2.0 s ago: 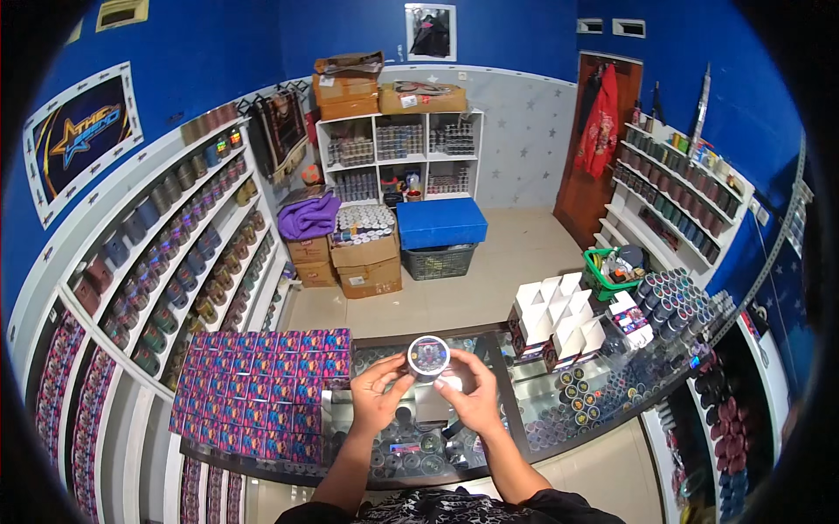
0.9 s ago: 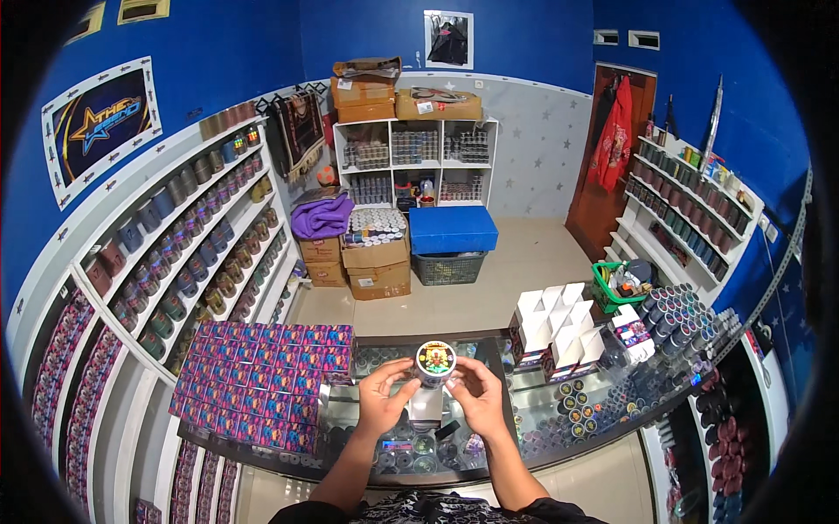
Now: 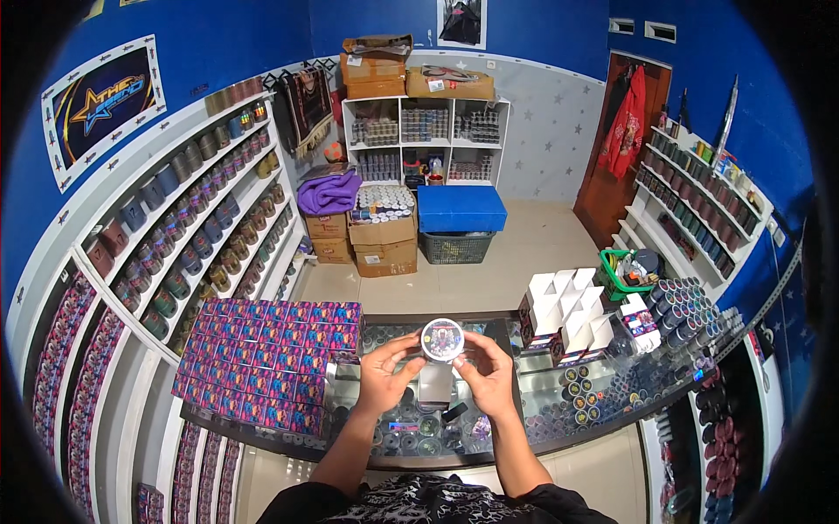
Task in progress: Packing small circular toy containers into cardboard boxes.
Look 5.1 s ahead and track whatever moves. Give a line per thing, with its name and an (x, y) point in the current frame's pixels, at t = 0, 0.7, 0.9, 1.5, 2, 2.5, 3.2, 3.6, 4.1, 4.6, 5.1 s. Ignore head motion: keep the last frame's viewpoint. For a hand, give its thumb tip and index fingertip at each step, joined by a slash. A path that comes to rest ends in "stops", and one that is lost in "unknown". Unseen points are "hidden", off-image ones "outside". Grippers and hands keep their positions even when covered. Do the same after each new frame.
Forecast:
blue thread spool with holographic lid: (442, 342) (441, 331) (440, 334) (444, 322) (448, 326) (453, 333) (452, 339) (450, 336) (439, 338) (438, 344) (420, 349)
left hand: (421, 361)/(417, 337) (416, 332)/(423, 315) (420, 337)/(428, 321) (425, 343)/(427, 316) (432, 350)/(426, 312) (439, 355)/(427, 316) (429, 355)/(429, 315) (427, 351)/(427, 319) (414, 345)/(419, 322) (411, 346)/(415, 332) (402, 358)/(399, 334)
right hand: (453, 362)/(460, 332) (458, 328)/(459, 310) (457, 328)/(456, 314) (446, 340)/(467, 306) (454, 343)/(470, 313) (462, 341)/(474, 312) (476, 337)/(472, 319) (461, 341)/(469, 323) (466, 346)/(464, 329) (463, 343)/(458, 333) (435, 357)/(443, 349)

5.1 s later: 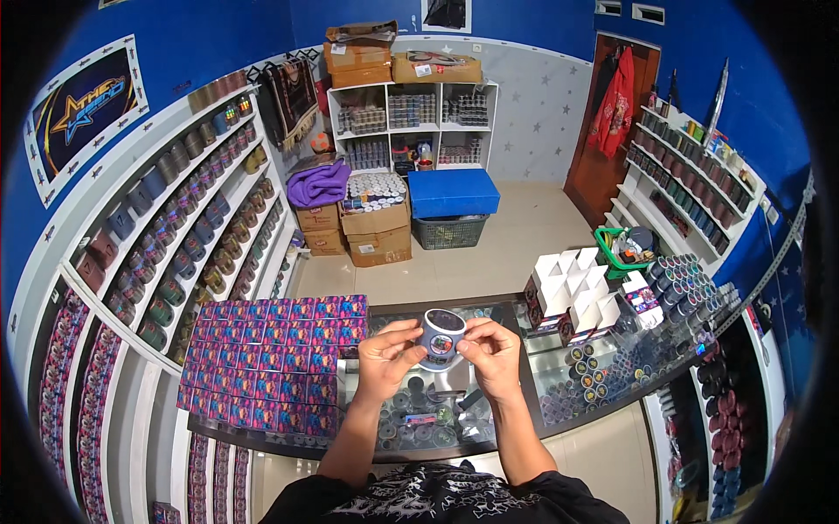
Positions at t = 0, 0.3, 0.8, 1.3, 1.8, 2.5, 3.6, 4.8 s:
blue thread spool with holographic lid: (440, 339) (423, 345) (442, 359) (483, 342) (505, 340) (517, 348) (459, 341) (456, 346)
left hand: (422, 350)/(418, 326) (414, 368)/(402, 328) (427, 375)/(420, 343) (470, 366)/(463, 331) (504, 369)/(481, 331) (521, 373)/(503, 328) (463, 368)/(441, 328) (451, 372)/(446, 324)
right hand: (457, 347)/(465, 338) (439, 363)/(454, 344) (457, 373)/(470, 345) (499, 355)/(503, 323) (524, 348)/(520, 322) (534, 360)/(533, 333) (476, 358)/(478, 331) (450, 372)/(455, 323)

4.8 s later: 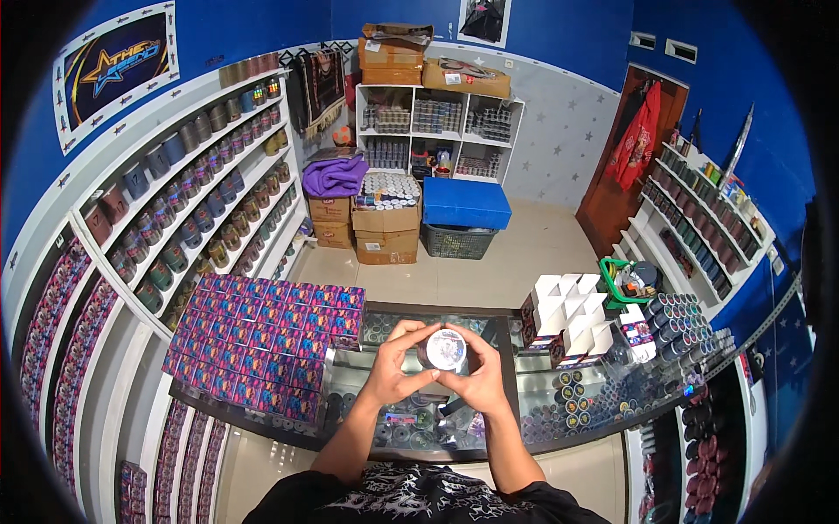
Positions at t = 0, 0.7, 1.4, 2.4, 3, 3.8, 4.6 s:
blue thread spool with holographic lid: (444, 350) (451, 366) (442, 371) (449, 375) (439, 378) hidden (447, 384)
left hand: (435, 374)/(437, 326) (412, 377)/(413, 367) (439, 395)/(421, 364) (439, 398)/(423, 374) (440, 398)/(424, 373) (441, 398)/(426, 373) (438, 402)/(420, 354)
right hand: (435, 374)/(447, 327) (446, 381)/(454, 354) (444, 387)/(449, 356) (453, 393)/(460, 361) (447, 393)/(444, 366) (444, 395)/(441, 387) (479, 369)/(473, 366)

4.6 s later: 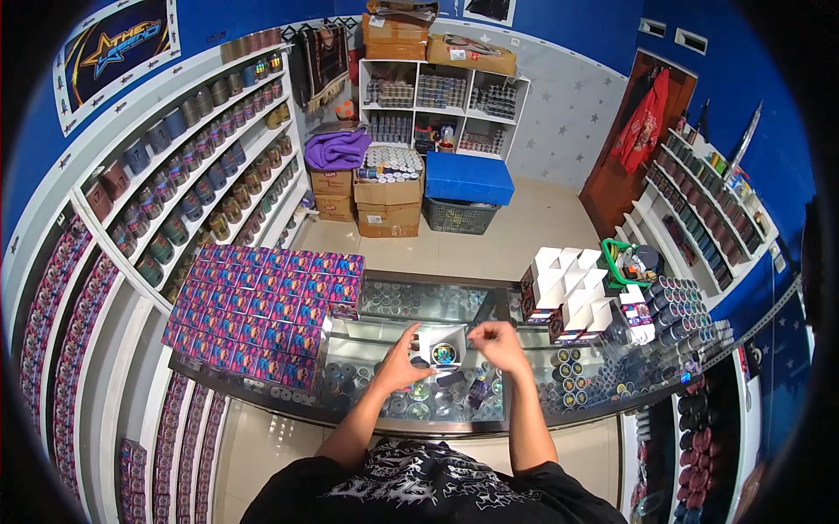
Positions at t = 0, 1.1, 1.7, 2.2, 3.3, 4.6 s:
blue thread spool with holographic lid: (443, 354) (443, 347) (445, 349) (451, 319) hidden (433, 336)
small printed cardboard box with white interior: (442, 348) (443, 340) (444, 344) (446, 319) (440, 329) (431, 332)
left hand: (434, 372)/(416, 323) (436, 364)/(429, 320) (438, 367)/(435, 335) (447, 342)/(435, 295) (450, 351)/(440, 305) (426, 355)/(426, 328)
right hand: (475, 339)/(469, 336) (474, 334)/(470, 318) (457, 370)/(456, 334) (470, 331)/(473, 294) (474, 338)/(465, 299) (444, 358)/(447, 318)

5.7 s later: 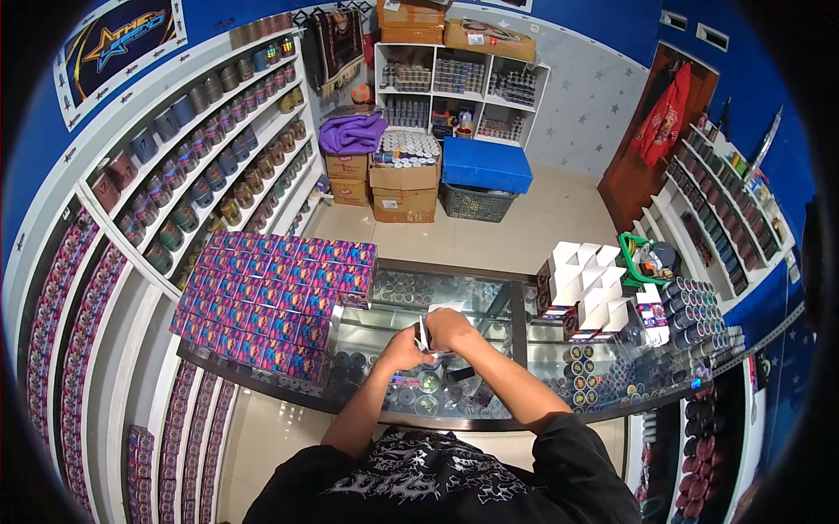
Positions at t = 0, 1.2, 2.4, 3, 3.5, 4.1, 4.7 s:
small black packet: (460, 375) (460, 375) (441, 325) hidden hidden hidden hidden
left hand: (433, 361)/(431, 336) (434, 363)/(431, 335) (424, 363)/(414, 327) (433, 354)/(429, 326) (431, 356)/(428, 326) (399, 387)/(400, 374) (393, 387)/(395, 379)
right hand: (436, 341)/(436, 334) (438, 339)/(438, 337) (455, 323)/(445, 316) (445, 326)/(434, 319) (459, 319)/(453, 311) (427, 390)/(423, 381) (419, 390)/(417, 381)

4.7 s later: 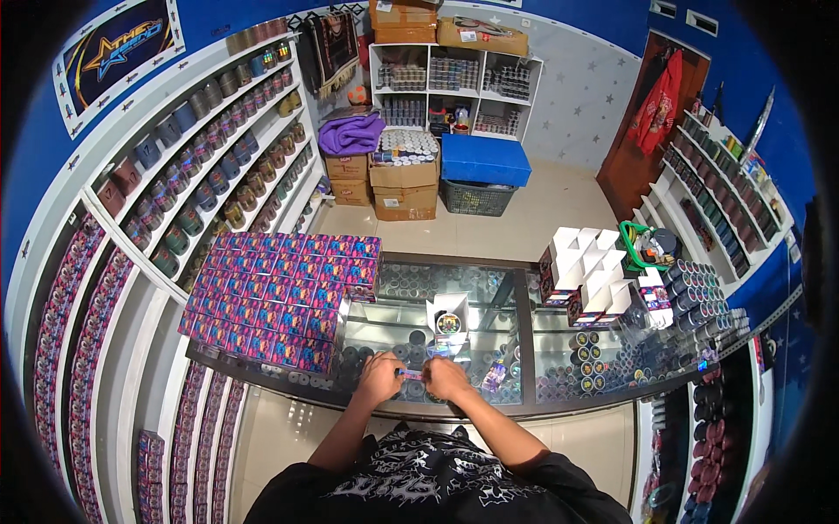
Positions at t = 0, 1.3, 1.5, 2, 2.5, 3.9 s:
left hand: (402, 379)/(403, 370) (401, 378)/(401, 374) (406, 380)/(404, 375) (409, 387)/(408, 377) (420, 387)/(414, 376) (413, 388)/(419, 377)

